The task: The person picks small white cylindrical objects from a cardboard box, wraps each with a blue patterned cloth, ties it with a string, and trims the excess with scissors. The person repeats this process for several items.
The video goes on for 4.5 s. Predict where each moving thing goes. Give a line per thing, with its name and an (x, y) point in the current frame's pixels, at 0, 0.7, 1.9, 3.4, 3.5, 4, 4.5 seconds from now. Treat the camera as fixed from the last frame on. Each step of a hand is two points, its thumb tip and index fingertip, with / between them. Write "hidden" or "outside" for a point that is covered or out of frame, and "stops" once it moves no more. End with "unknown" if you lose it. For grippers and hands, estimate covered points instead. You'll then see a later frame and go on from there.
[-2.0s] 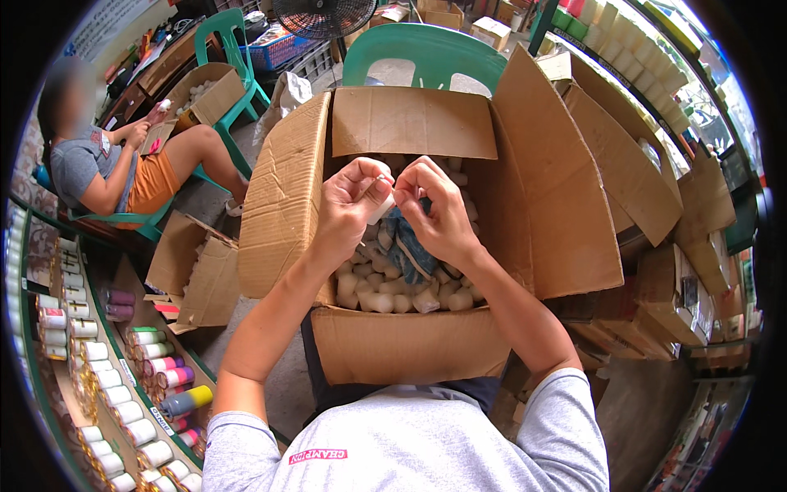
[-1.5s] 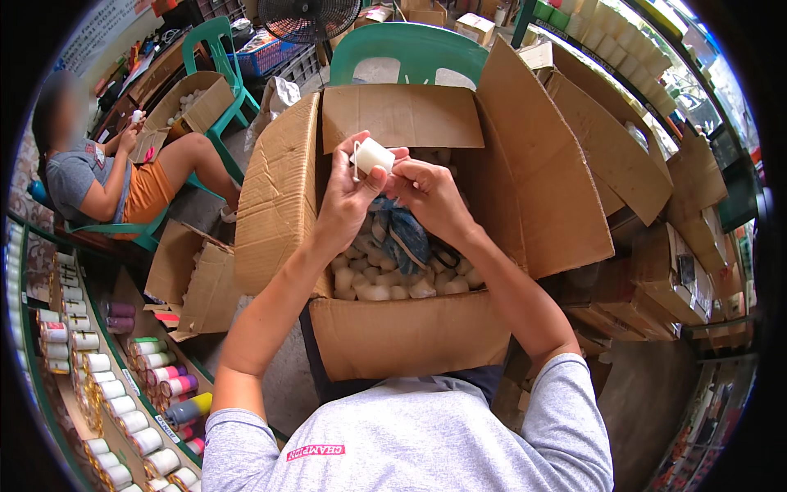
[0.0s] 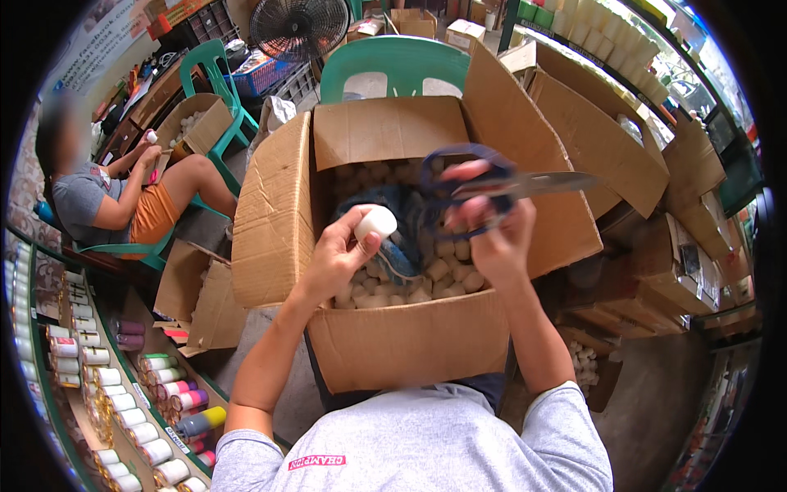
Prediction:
small white candle: (376, 225) (382, 226) (321, 154) hidden hidden hidden hidden
blue-handled scissors: (507, 187) (485, 198) (376, 239) (454, 234) stops
blue patterned cloth: (396, 234) (396, 234) (396, 234) (396, 234) (396, 234) (366, 229) (389, 198)
left hand: (383, 232)/(383, 217) (389, 232)/(390, 210) (314, 164)/(325, 138) (435, 270)/(438, 266) (428, 277)/(429, 274) (448, 276)/(457, 265) (364, 203)/(367, 221)
right hand: (465, 204)/(458, 179) (444, 219)/(437, 198) (397, 233)/(361, 272) (567, 378)/(578, 376) (570, 375)/(581, 372) (376, 220)/(377, 220) (381, 171)/(386, 163)

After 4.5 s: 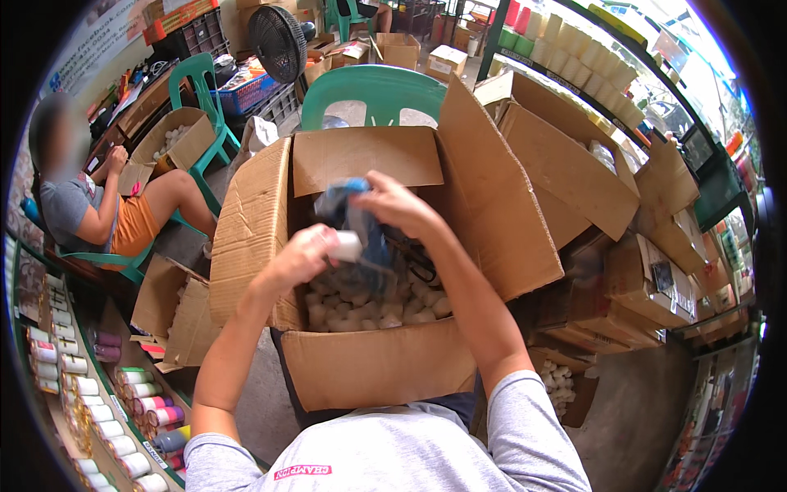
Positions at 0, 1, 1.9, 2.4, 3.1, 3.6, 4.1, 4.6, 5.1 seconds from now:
small white candle: (344, 246) (357, 210) (364, 213) (344, 202) (326, 198) (317, 209) (338, 209) (339, 210) (322, 203)
blue patterned cloth: (359, 228) (372, 216) (373, 231) (368, 256) (352, 267) stops
white wick string: hidden hidden hidden hidden hidden (381, 203) (396, 217) (388, 219) (363, 211)
left hand: (336, 231)/(339, 248) (344, 199)/(357, 212) (370, 234)/(350, 204) (351, 208)/(337, 178) (312, 190)/(326, 189) (301, 191)/(330, 202) (319, 195)/(343, 205) (324, 195)/(338, 204) (320, 198)/(317, 192)
right hand: (352, 200)/(358, 192) (372, 196)/(365, 192) (374, 186)/(360, 198) (352, 239)/(357, 221) (329, 252)/(339, 224) (359, 221)/(355, 219) (358, 211)/(362, 203) (362, 209)/(364, 205) (370, 239)/(365, 185)

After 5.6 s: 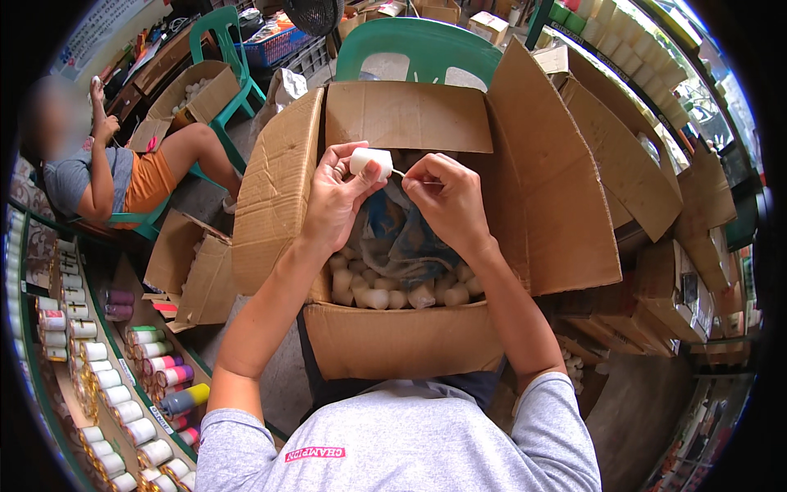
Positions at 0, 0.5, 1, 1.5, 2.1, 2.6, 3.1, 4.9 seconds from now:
small white candle: (371, 164) (376, 162) (378, 167) (378, 196) (383, 206) stops
left hand: (374, 162)/(365, 144) (381, 169)/(369, 138) (373, 165)/(375, 149) (386, 166)/(385, 162) (391, 178)/(392, 181) (393, 179)/(392, 178) (389, 174)/(386, 175) (390, 170)/(394, 175)
right hand: (410, 181)/(413, 180) (403, 180)/(408, 176) (396, 193)/(401, 190) (418, 171)/(424, 170) (405, 189)/(403, 186) (404, 180)/(407, 173) (392, 182)/(394, 178) (393, 178)/(392, 182)

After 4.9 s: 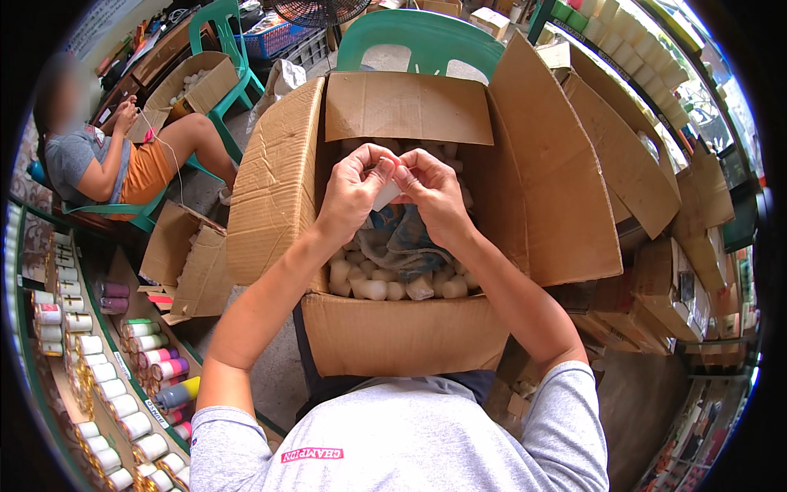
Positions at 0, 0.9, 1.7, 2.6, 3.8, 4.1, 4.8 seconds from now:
small white candle: (386, 194) (371, 195) (377, 207) (392, 169) (404, 182) (408, 190) (376, 149)
white wick string: hidden (391, 183) hidden hidden hidden hidden (402, 162)
left hand: (391, 159)/(394, 164) (360, 136)/(382, 163) (386, 158)/(392, 173) (400, 188)/(391, 154) (416, 202)/(411, 168) (412, 203)/(417, 178) (353, 141)/(364, 127)
right hand: (394, 167)/(392, 171) (399, 183)/(401, 180) (397, 193)/(399, 189) (415, 170)/(416, 169) (416, 172)/(409, 162) (416, 172)/(411, 170) (411, 165)/(415, 164)

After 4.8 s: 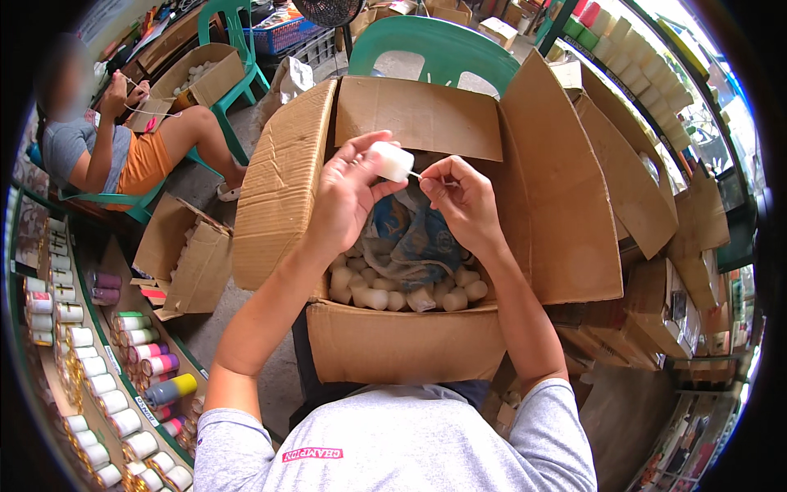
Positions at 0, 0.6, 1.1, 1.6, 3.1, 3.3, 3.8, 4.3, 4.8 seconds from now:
small white candle: (391, 161) (379, 181) (368, 192) (375, 159) (410, 197) (417, 206) (399, 185) (389, 167) (390, 184)
blue-handled scissors: hidden hidden hidden hidden hidden hidden hidden (501, 133) (570, 205)
white wick string: (417, 176) (393, 172) (408, 175) (414, 182) (417, 168) (431, 186) hidden hidden hidden
left hand: (369, 151)/(380, 137) (414, 181)/(414, 171) (376, 151)/(379, 155) (358, 143)/(382, 138) (416, 198)/(416, 175) (423, 205)/(427, 185) (385, 159)/(411, 167) (368, 149)/(397, 161) (372, 173)/(389, 177)
right hand: (425, 179)/(429, 179) (422, 182)/(423, 183) (429, 186)/(431, 192) (438, 195)/(446, 196) (432, 174)/(427, 165) (430, 172)/(428, 173) (456, 231)/(457, 219) (508, 168)/(520, 160) (470, 217)/(498, 190)

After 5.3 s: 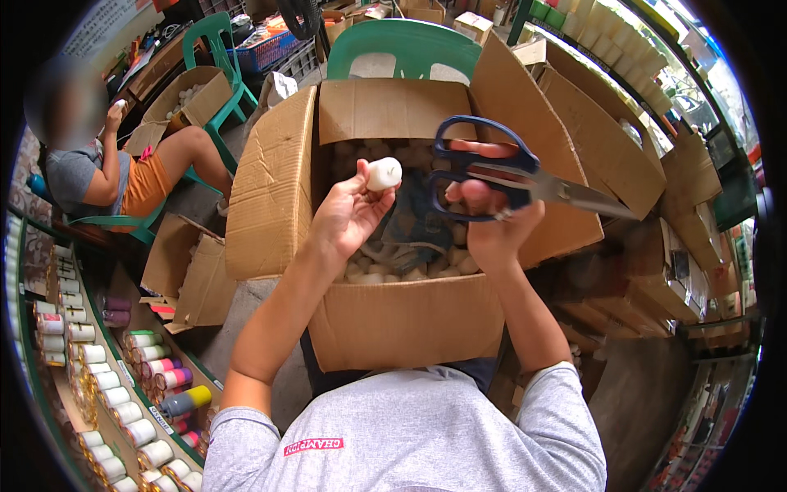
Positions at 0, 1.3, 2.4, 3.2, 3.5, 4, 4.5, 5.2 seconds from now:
small white candle: (382, 175) (362, 185) (448, 242) hidden hidden hidden hidden hidden
blue-handled scissors: (529, 183) (418, 222) hidden (445, 224) stops
blue patterned cloth: (416, 224) (416, 224) (416, 224) (401, 226) (396, 212) (393, 119) (396, 141) (380, 135)
left hand: (362, 162)/(382, 167) (357, 178)/(353, 137) (446, 255)/(456, 190) (382, 224)/(391, 204) (388, 174)/(407, 159) (386, 98)/(365, 64) (391, 95)/(389, 100) (395, 116)/(367, 95)
right hand: (438, 183)/(461, 153) (430, 251)/(423, 256) (460, 232)/(447, 205) (557, 317)/(550, 313) (438, 221)/(429, 170) (429, 109)/(415, 63) (403, 121)/(426, 99) (406, 277)/(404, 263)

